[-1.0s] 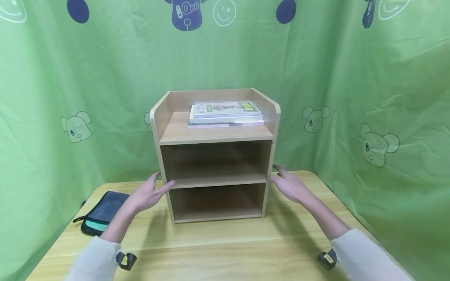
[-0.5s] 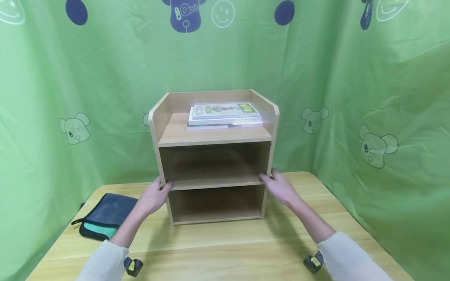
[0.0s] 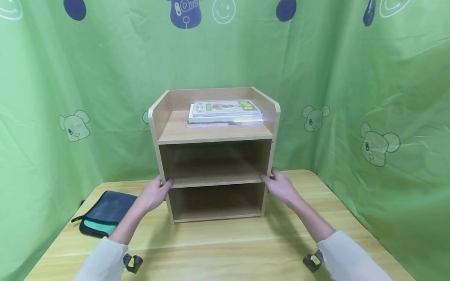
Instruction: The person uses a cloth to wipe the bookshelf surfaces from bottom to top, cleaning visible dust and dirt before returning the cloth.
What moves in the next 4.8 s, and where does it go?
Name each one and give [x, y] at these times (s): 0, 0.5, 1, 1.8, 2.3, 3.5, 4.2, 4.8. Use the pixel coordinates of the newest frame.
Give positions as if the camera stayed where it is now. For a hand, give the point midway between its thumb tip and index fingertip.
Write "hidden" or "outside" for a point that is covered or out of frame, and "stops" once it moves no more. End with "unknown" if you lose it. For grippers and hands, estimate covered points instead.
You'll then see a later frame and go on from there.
dark blue and green cloth: [107, 213] [107, 213] [107, 213] [111, 212] [110, 213] [130, 214] [151, 224] [191, 219]
left hand: [184, 177] [181, 182] [140, 193] [136, 203] [136, 202] [149, 203] [166, 217] [204, 215]

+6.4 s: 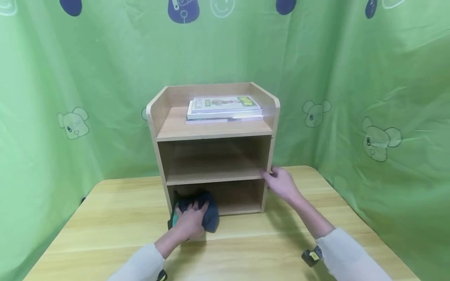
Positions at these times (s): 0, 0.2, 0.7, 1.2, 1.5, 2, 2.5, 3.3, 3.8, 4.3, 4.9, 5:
dark blue and green cloth: [195, 212] [210, 212] [240, 211] [243, 214] [240, 214] [207, 214] [197, 214] [207, 214] [240, 212] [243, 213] [250, 212] [252, 212]
left hand: [216, 213] [227, 214] [260, 213] [264, 215] [257, 215] [224, 212] [211, 212] [225, 213] [260, 213] [264, 215] [264, 208] [266, 208]

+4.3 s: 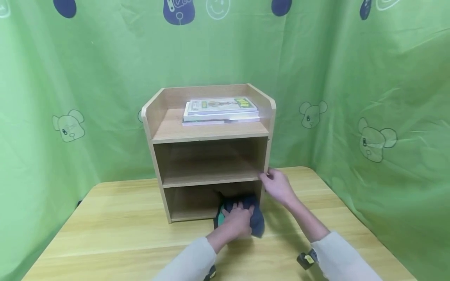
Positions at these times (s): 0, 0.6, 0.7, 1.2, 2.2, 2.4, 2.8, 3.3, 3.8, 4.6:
dark blue and green cloth: [240, 215] [247, 213] [250, 213] [254, 206] [248, 214] [248, 215] [245, 215] [247, 214] [258, 203] [247, 211]
left hand: [262, 216] [261, 210] [263, 209] [265, 201] [265, 210] [268, 214] [264, 214] [265, 208] [268, 194] [262, 202]

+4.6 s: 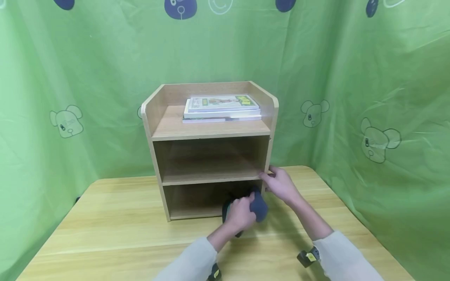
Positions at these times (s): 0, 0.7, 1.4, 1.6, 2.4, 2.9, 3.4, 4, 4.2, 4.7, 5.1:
dark blue and green cloth: [247, 211] [212, 217] [208, 215] [220, 216] stops
left hand: [263, 201] [231, 214] [230, 214] [241, 214] [218, 174] [163, 145] [178, 168] [179, 175] [180, 176] [180, 181] [180, 182]
right hand: [270, 169] [271, 169] [271, 169] [271, 169] [272, 169] [271, 169] [271, 169] [271, 169] [271, 170] [271, 169] [273, 185]

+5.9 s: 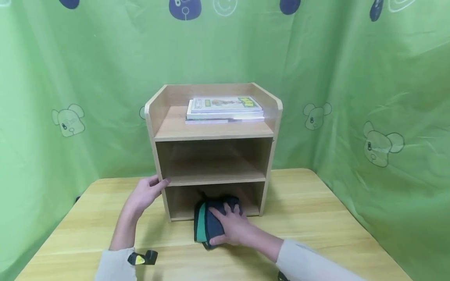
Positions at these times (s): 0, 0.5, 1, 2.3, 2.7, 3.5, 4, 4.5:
dark blue and green cloth: [219, 220] [210, 216] [190, 216] [171, 202] [174, 204] [175, 212] [172, 202] [180, 211]
right hand: [221, 221] [219, 217] [199, 222] [185, 195] [187, 199] [188, 207] [186, 197] [188, 212]

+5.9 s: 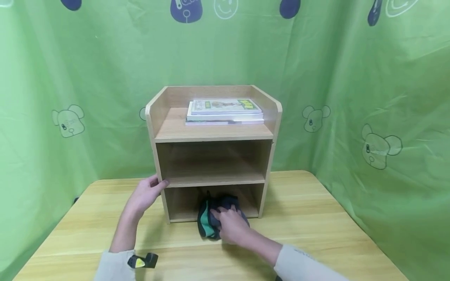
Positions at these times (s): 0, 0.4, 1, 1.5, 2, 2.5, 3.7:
dark blue and green cloth: [221, 217] [221, 217] [221, 217] [220, 213] [213, 203] [212, 186] [241, 178]
left hand: [181, 178] [184, 184] [182, 188] [182, 190] [181, 193] [180, 188] [179, 188]
right hand: [227, 218] [228, 218] [228, 217] [232, 215] [229, 201] [232, 179] [251, 180]

